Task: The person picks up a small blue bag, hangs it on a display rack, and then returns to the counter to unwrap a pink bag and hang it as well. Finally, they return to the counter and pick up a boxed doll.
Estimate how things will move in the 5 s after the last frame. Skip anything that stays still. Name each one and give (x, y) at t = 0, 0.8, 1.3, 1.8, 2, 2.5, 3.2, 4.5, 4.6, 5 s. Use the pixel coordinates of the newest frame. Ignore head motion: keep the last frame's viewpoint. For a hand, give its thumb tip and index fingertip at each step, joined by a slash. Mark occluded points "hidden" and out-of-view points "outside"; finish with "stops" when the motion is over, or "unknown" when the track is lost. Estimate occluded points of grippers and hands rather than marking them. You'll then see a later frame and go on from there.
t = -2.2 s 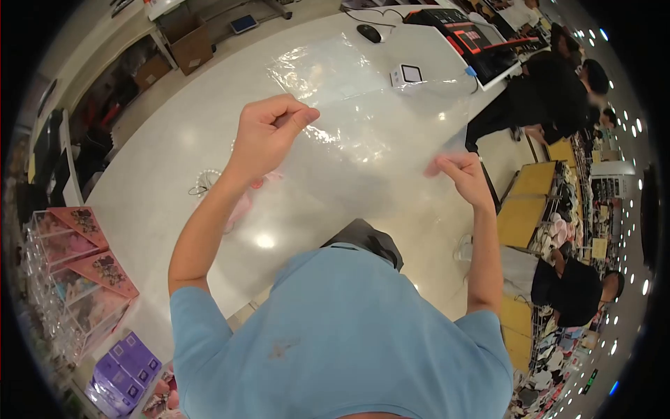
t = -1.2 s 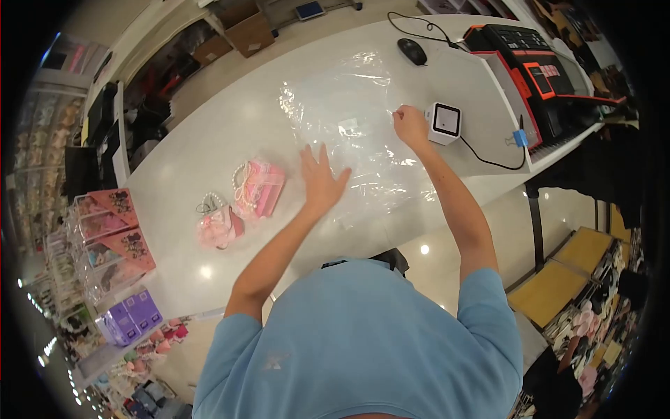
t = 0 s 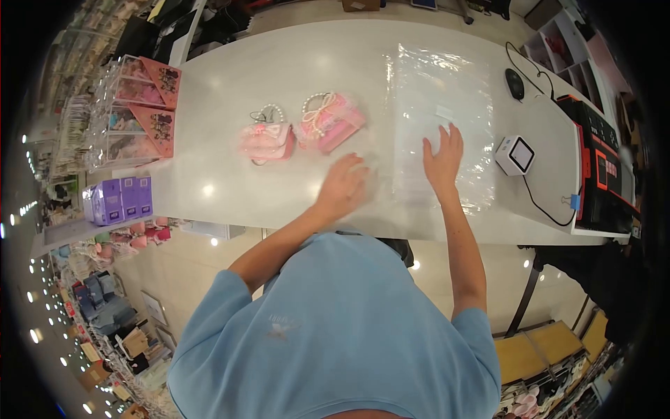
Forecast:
pink handbag with pearl bow: (331, 123) (345, 141) (300, 151) (243, 196) (246, 187) (258, 190) (248, 186) (260, 233) (257, 236) (247, 282)
pale pink handbag with pearl handle: (267, 140) (284, 144) (232, 159) (243, 151) (264, 158) (258, 162) (247, 158) (244, 194) (239, 201) (230, 256)
left hand: (361, 183)/(366, 170) (270, 110)/(272, 106) (203, 153)/(209, 151) (216, 145)/(222, 143) (233, 159)/(240, 159) (227, 169)/(239, 161) (223, 191)/(214, 156) (225, 221)/(222, 211) (225, 227)/(223, 216) (219, 284)/(212, 275)
right hand: (426, 140)/(441, 126) (325, 106)/(324, 102) (287, 168)/(283, 163) (232, 197)/(227, 193) (238, 185)/(234, 179) (251, 186)/(249, 178) (240, 178)/(236, 156) (249, 217)/(248, 207) (243, 223)/(241, 214) (231, 276)/(228, 275)

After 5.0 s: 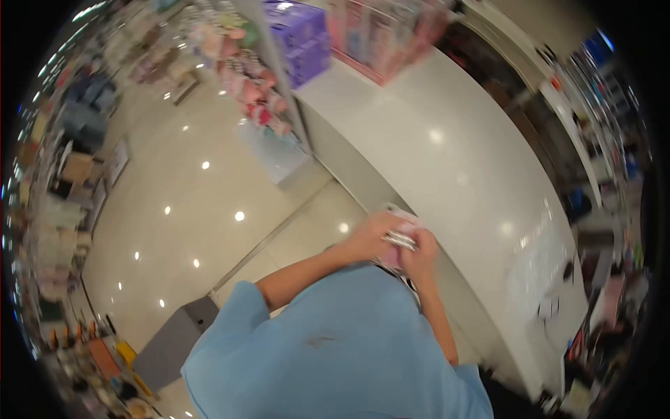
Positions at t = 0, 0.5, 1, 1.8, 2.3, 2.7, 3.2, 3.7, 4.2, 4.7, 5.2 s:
pink handbag with pearl bow: (393, 255) (356, 299) (242, 276) (155, 251) (134, 166) (138, 74) (163, 31) (174, 26) (179, 25) stops
pale pink handbag with pearl handle: (402, 219) (377, 274) (236, 246) (142, 227) (128, 147) hidden hidden hidden hidden (179, 10) (180, 10)
left hand: (393, 236)/(404, 222) (356, 284)/(364, 278) (234, 260)/(235, 254) (146, 245)/(144, 239) (130, 156)/(129, 150) (142, 60)/(145, 54) (167, 11)/(171, 8) (179, 6)/(182, 2) (176, 11)/(184, 2) (181, 6)/(196, 3) (182, 58)/(187, 61)
right hand: (407, 239)/(411, 237) (368, 288)/(372, 287) (245, 261)/(245, 258) (151, 239)/(149, 236) (136, 153)/(136, 149) (144, 61)/(147, 54) (170, 15)/(175, 10) (178, 10)/(183, 6) (184, 10)/(191, 6) (183, 13)/(190, 14) (159, 51)/(160, 44)

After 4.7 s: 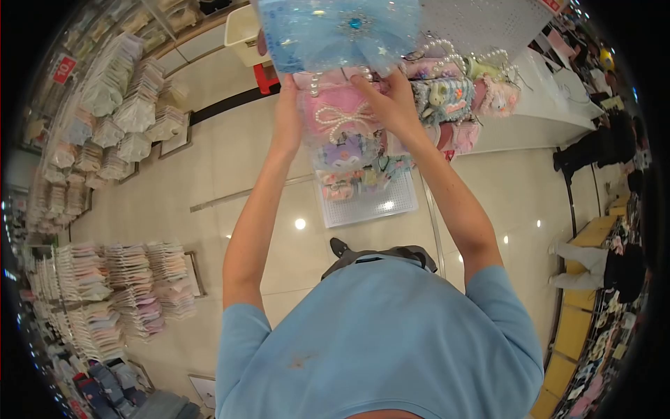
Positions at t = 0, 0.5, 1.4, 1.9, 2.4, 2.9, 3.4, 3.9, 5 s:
pink handbag with pearl bow: (339, 113) (355, 105) (355, 105) (355, 105) (355, 105) hidden hidden hidden hidden
pale pink handbag with pearl handle: (330, 80) (369, 71) hidden hidden hidden hidden hidden hidden hidden
boxed doll in pink dress: hidden hidden hidden hidden hidden hidden hidden outside (457, 3)
left hand: (288, 79)/(297, 65) (287, 202)/(292, 200) (433, 227)/(429, 230) (492, 200)/(487, 202) (496, 174)/(492, 176) (519, 139)/(516, 145) (507, 88)/(505, 86) (499, 83)/(494, 78) (495, 81)/(491, 76)
right hand: (354, 81)/(367, 78) (390, 187)/(394, 168) (508, 251)/(506, 250) (513, 276)/(510, 280) (535, 218)/(535, 222) (544, 141)/(542, 143) (523, 76)/(525, 81) (473, 19)/(474, 24) (445, 5)/(442, 6)

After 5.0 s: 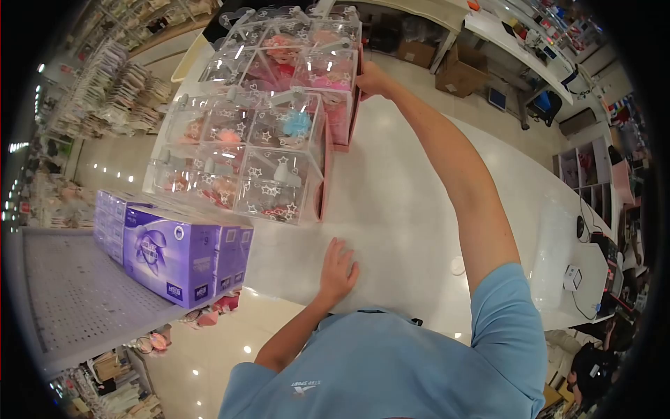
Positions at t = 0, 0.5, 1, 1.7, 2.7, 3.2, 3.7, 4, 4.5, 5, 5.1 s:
pink display carton of dolls: (291, 73) (402, 106) (465, 203) (464, 235) (495, 255) (504, 261) stops
boxed doll in pink dress: (328, 89) (441, 143) (495, 246) (494, 260) (501, 269) (504, 269) (512, 274) (517, 276) (552, 302) (569, 346) (568, 350)
left hand: (355, 264)/(351, 253) (355, 266)/(352, 255) (359, 270)/(355, 254) (395, 273)/(379, 250) (439, 278)/(441, 263) (441, 279)/(443, 262) (458, 275)/(455, 256) (462, 274)/(461, 259) (487, 304)/(483, 277) (518, 346)/(514, 301) (520, 351)/(517, 308)
right hand: (350, 80)/(349, 80) (444, 118)/(442, 108) (498, 209)/(497, 194) (494, 239)/(492, 231) (473, 284)/(507, 250) (477, 285)/(503, 244) (467, 285)/(507, 244) (468, 283)/(512, 246) (494, 314)/(530, 261) (529, 339)/(548, 298) (529, 341)/(546, 300)

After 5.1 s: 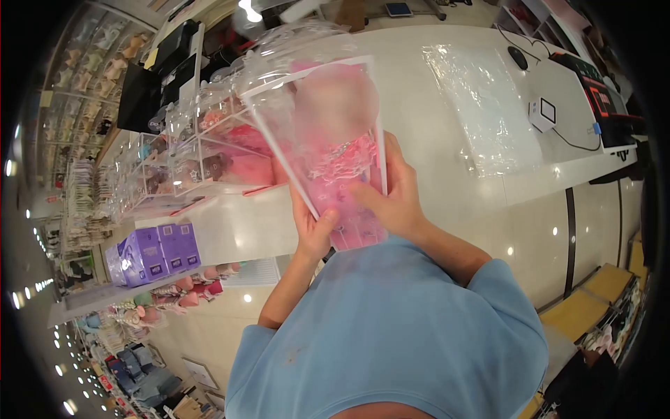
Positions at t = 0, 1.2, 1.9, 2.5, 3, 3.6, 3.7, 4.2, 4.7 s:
boxed doll in pink dress: (333, 155) (369, 140) (380, 141) (384, 144) (389, 142) (390, 150) (389, 151) (371, 160) (356, 159)
left hand: (337, 210)/(305, 160) (380, 197)/(343, 146) (375, 191)/(338, 138) (376, 200)/(344, 147) (383, 211)/(355, 154) (379, 217)/(354, 162) (379, 217)/(351, 164) (369, 217)/(336, 174) (351, 215)/(322, 171)
right hand: (344, 190)/(367, 128) (406, 161)/(397, 109) (404, 159)/(406, 111) (409, 147)/(410, 112) (412, 147)/(413, 115) (411, 155)/(411, 122) (408, 157)/(407, 125) (389, 166)/(388, 137) (373, 165)/(372, 136)

